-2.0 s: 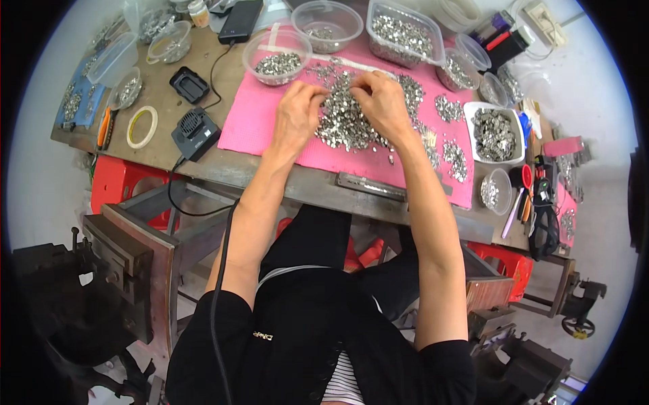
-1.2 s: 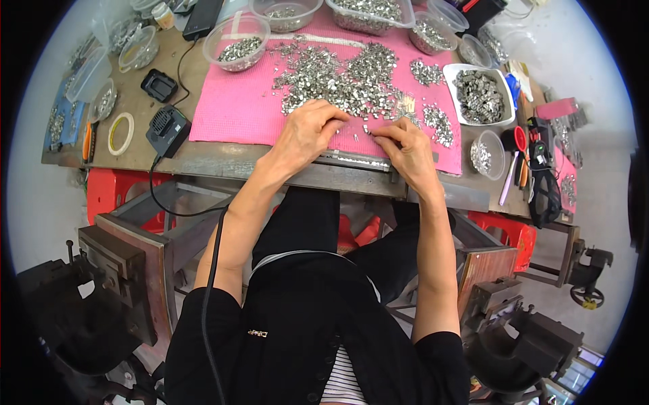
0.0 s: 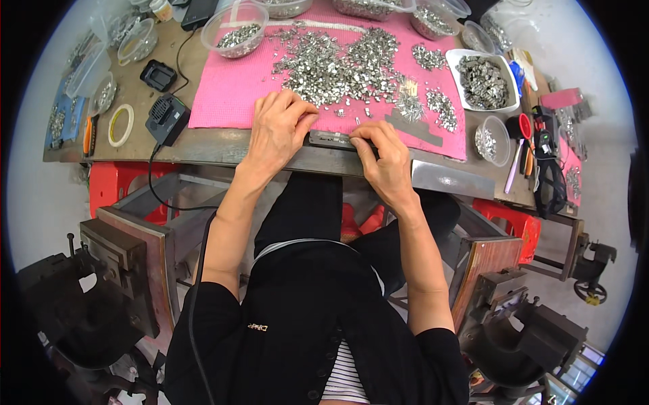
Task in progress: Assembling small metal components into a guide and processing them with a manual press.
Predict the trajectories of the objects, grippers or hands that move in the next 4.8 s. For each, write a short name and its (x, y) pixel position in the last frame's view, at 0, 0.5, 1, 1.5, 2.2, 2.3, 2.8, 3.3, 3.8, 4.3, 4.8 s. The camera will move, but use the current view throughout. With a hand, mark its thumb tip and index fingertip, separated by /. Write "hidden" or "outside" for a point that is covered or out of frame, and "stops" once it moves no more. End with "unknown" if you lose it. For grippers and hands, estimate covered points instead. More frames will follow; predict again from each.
left hand: (314, 116)/(312, 111) (317, 119)/(315, 114) (339, 139)/(339, 134) (338, 126)/(336, 117) (328, 113)/(325, 111) (328, 113)/(326, 111) (330, 113)/(328, 109) (324, 112)/(324, 108) (348, 139)/(349, 132) (349, 146)/(350, 138) (340, 115)/(334, 109)
right hand: (355, 140)/(358, 136) (354, 141)/(355, 135) (368, 122)/(364, 115) (363, 116)/(368, 113) (366, 131)/(371, 127) (367, 138)/(371, 135) (363, 144)/(365, 140) (344, 113)/(345, 106) (364, 111)/(363, 104) (359, 112)/(361, 108) (370, 116)/(374, 113)

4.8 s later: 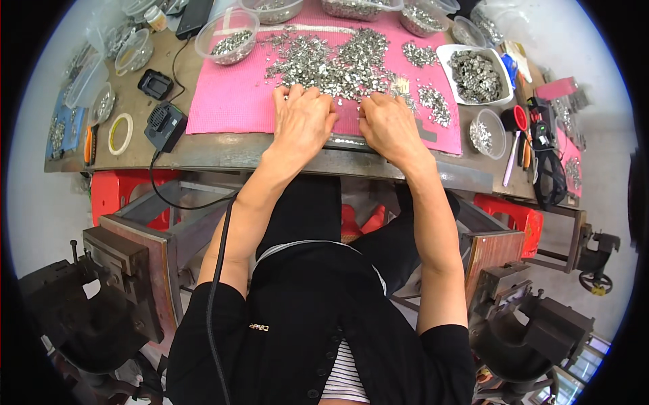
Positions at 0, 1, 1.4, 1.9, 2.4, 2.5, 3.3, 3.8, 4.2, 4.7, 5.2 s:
long hinged steel guide jig: (349, 144) (349, 144) (349, 144) (349, 144) (349, 144) (349, 144) (350, 144) (351, 141) (388, 150) (525, 297) (522, 303)
left hand: (334, 115)/(328, 110) (345, 110)/(341, 108) (344, 112)/(343, 108) (350, 140)/(351, 134) (351, 150)/(353, 140) (352, 151)/(353, 137) (351, 149)/(348, 132) (352, 151)/(348, 128) (319, 149)/(315, 127) (495, 245)/(509, 236) (511, 272)/(517, 272)
right hand: (364, 115)/(368, 112) (366, 140)/(370, 137) (364, 144)/(366, 139) (386, 137)/(385, 132) (361, 118)/(359, 113) (348, 104)/(344, 98) (373, 142)/(377, 136) (375, 151)/(374, 136) (391, 175)/(402, 146) (480, 304)/(496, 302) (480, 287)/(484, 306)

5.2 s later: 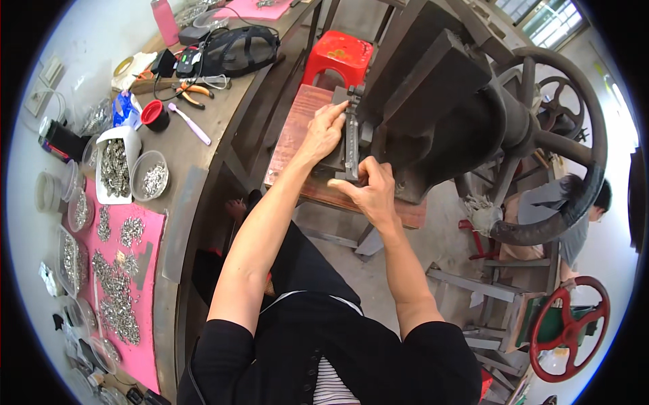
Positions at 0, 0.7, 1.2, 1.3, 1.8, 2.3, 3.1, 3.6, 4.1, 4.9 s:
long hinged steel guide jig: (351, 140) (351, 139) (354, 144) (355, 140) (358, 139) (363, 135) (356, 138) (361, 133) (354, 155) (160, 312)
large black press handwheel with rag: (534, 140) (533, 142) (535, 153) (537, 153) (540, 157) (536, 152) (529, 140) (536, 144) (529, 160) (486, 234)
left hand: (341, 116)/(348, 103) (362, 188)/(342, 128) (350, 170)/(342, 121) (351, 163)/(342, 116) (356, 161)/(344, 114) (375, 168)/(363, 117) (370, 164)/(358, 114) (356, 115)/(366, 87) (348, 161)/(345, 145) (178, 308)/(164, 307)
right hand: (331, 183)/(362, 178) (516, 208)/(520, 215) (579, 138)/(578, 149) (583, 121)/(582, 134) (597, 125)/(588, 134) (563, 198)/(570, 196) (564, 188)/(572, 190) (591, 95)/(600, 84) unknown

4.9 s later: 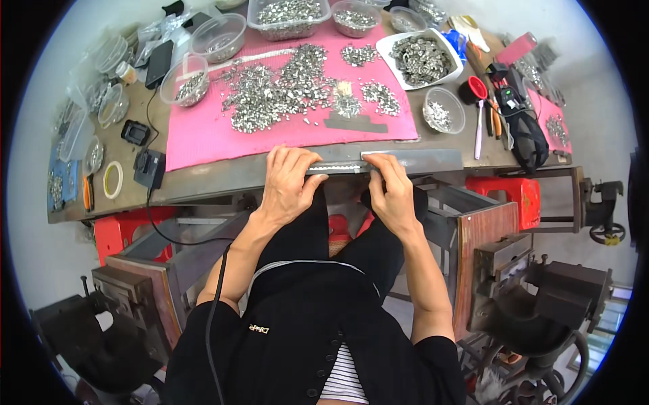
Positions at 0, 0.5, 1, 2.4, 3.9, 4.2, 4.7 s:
long hinged steel guide jig: (338, 168) (322, 142) (303, 148) (298, 146) stops
left hand: (322, 177)/(318, 160) (314, 158)/(316, 142) (236, 173)/(235, 153) (371, 121)/(376, 100) (368, 116)/(368, 112) (369, 124)/(373, 122) (364, 114)/(368, 113)
right hand: (375, 174)/(368, 156) (340, 165)/(351, 135) (337, 156)/(351, 134) (386, 127)/(386, 107) (382, 126)/(383, 119) (375, 132)/(380, 127) (385, 127)/(389, 124)

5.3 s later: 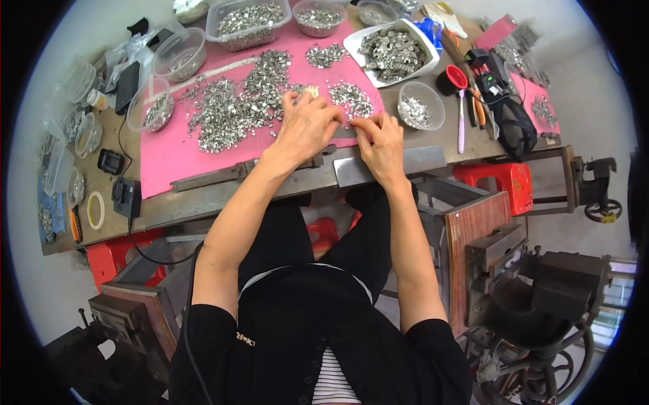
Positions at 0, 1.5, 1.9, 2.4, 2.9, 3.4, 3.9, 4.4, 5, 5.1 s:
long hinged steel guide jig: (259, 166) (259, 166) (259, 166) (291, 161) (270, 166) (257, 169) (252, 172) stops
left hand: (336, 125)/(338, 121) (317, 121)/(316, 119) (293, 157)/(291, 152) (295, 159)/(292, 154) (263, 156)/(258, 153) (224, 149)/(223, 143) (241, 144)/(239, 140) (263, 161)/(259, 155) stops
right hand: (358, 130)/(355, 122) (359, 125)/(362, 122) (311, 156)/(310, 149) (354, 127)/(355, 122) (305, 156)/(305, 150) (309, 161)/(301, 154) (265, 131)/(267, 127) (279, 145)/(280, 141) (282, 161)/(278, 156) (283, 162)/(278, 156)

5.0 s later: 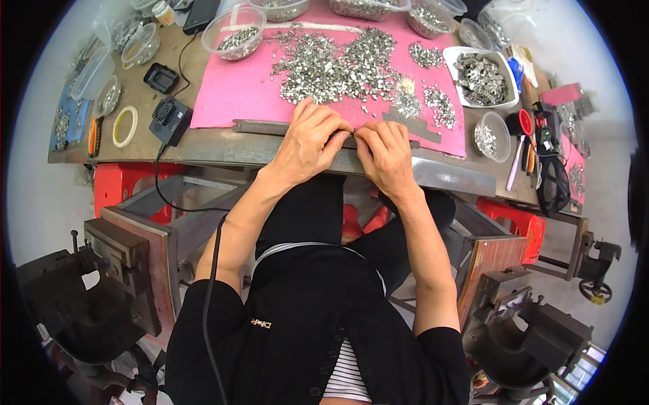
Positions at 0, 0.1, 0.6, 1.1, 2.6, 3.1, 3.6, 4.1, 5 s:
left hand: (343, 135)/(346, 128) (341, 132)/(344, 124) (342, 129)/(338, 100) (321, 111)/(319, 105) (331, 112)/(327, 108) (327, 111)/(325, 110) (328, 113)/(325, 109) (328, 114)/(325, 109) (355, 137)/(356, 131)
right hand: (360, 138)/(360, 132) (360, 139)/(360, 133) (353, 103)/(343, 91) (365, 112)/(358, 104) (352, 104)/(356, 103) (369, 134)/(371, 129) (360, 121)/(361, 116) (354, 107)/(351, 102) (372, 140)/(376, 135)

